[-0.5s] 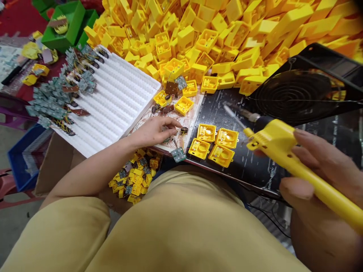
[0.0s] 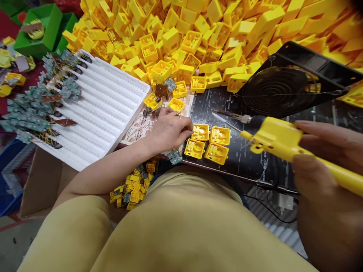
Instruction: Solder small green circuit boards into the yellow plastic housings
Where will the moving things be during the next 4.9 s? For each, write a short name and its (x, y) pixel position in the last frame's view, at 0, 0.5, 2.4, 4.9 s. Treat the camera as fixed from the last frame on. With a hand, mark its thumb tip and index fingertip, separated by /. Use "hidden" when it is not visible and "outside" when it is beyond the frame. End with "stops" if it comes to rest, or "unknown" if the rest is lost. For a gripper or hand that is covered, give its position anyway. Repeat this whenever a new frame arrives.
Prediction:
left hand: (189, 131)/(188, 132) (188, 131)/(187, 134) (191, 141)/(189, 126) (155, 106)/(156, 113)

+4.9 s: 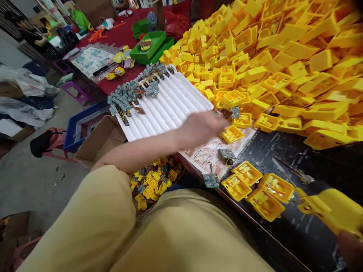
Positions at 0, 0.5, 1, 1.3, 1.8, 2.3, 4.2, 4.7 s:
small green circuit board: hidden hidden (258, 165) (317, 206) (308, 211) (309, 227) hidden hidden
left hand: (216, 124)/(212, 129) (145, 70)/(142, 75) (275, 152)/(275, 158) (305, 192)/(303, 196) (313, 202)/(302, 176) (284, 195)/(287, 188) (265, 168)/(258, 167) (263, 168)/(258, 168)

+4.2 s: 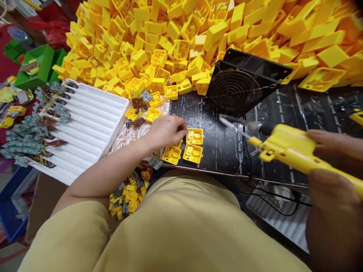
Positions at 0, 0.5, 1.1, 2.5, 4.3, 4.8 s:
yellow soldering gun: hidden (255, 165) (263, 165) hidden (212, 144) (211, 141)
left hand: (184, 131)/(183, 132) (183, 132)/(182, 133) (183, 131)/(182, 134) (183, 130)/(181, 132) (161, 125)/(166, 122) (62, 105)/(54, 110)

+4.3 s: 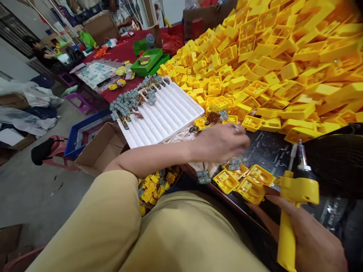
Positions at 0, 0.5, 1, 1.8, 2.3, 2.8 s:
yellow soldering gun: (292, 200) (304, 199) (321, 197) outside outside outside
small green circuit board: hidden hidden (205, 109) (272, 191) hidden hidden
left hand: (236, 146)/(240, 145) (156, 89)/(148, 90) (213, 97)/(206, 97) (297, 180)/(270, 173) (232, 170)/(232, 174) (237, 178)/(231, 178)

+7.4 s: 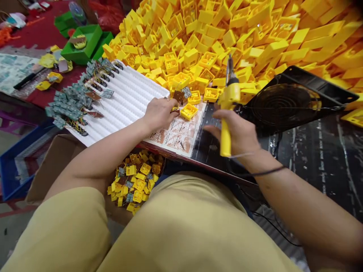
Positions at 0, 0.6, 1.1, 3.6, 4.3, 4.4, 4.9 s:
yellow soldering gun: (228, 107) (250, 65) (265, 136) (323, 136) (307, 125) (308, 124) (324, 131)
yellow plastic housing: (189, 112) (189, 112) (218, 138) (221, 141) stops
yellow plastic housing: hidden (219, 93) (235, 141) (222, 119) stops
brown-backed circuit board: (179, 97) (197, 112) (201, 143) (198, 144) stops
left hand: (178, 113)/(176, 105) (179, 106)/(185, 105) (198, 135)/(204, 130) (218, 114)/(216, 117) stops
right hand: (205, 126)/(209, 116) (220, 109)/(217, 92) (230, 149)/(243, 130) (294, 128)/(309, 108) (271, 128)/(283, 123) (272, 127)/(282, 122) (298, 133)/(315, 116)

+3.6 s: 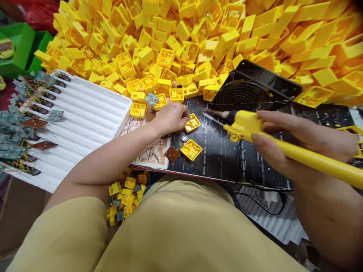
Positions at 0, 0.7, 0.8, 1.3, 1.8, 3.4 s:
yellow soldering gun: (272, 141) (259, 129) (259, 129) (274, 132) (273, 167) (264, 216)
left hand: (186, 118)/(186, 120) (186, 117)/(186, 118) (186, 117)/(187, 118) (184, 117)/(187, 118) (186, 118)/(188, 118) (187, 150)/(184, 152)
right hand: (249, 135)/(258, 113) (231, 134)/(240, 127) (231, 134)/(239, 128) (254, 135)/(265, 119) (241, 166)/(269, 148) (240, 200)/(247, 192)

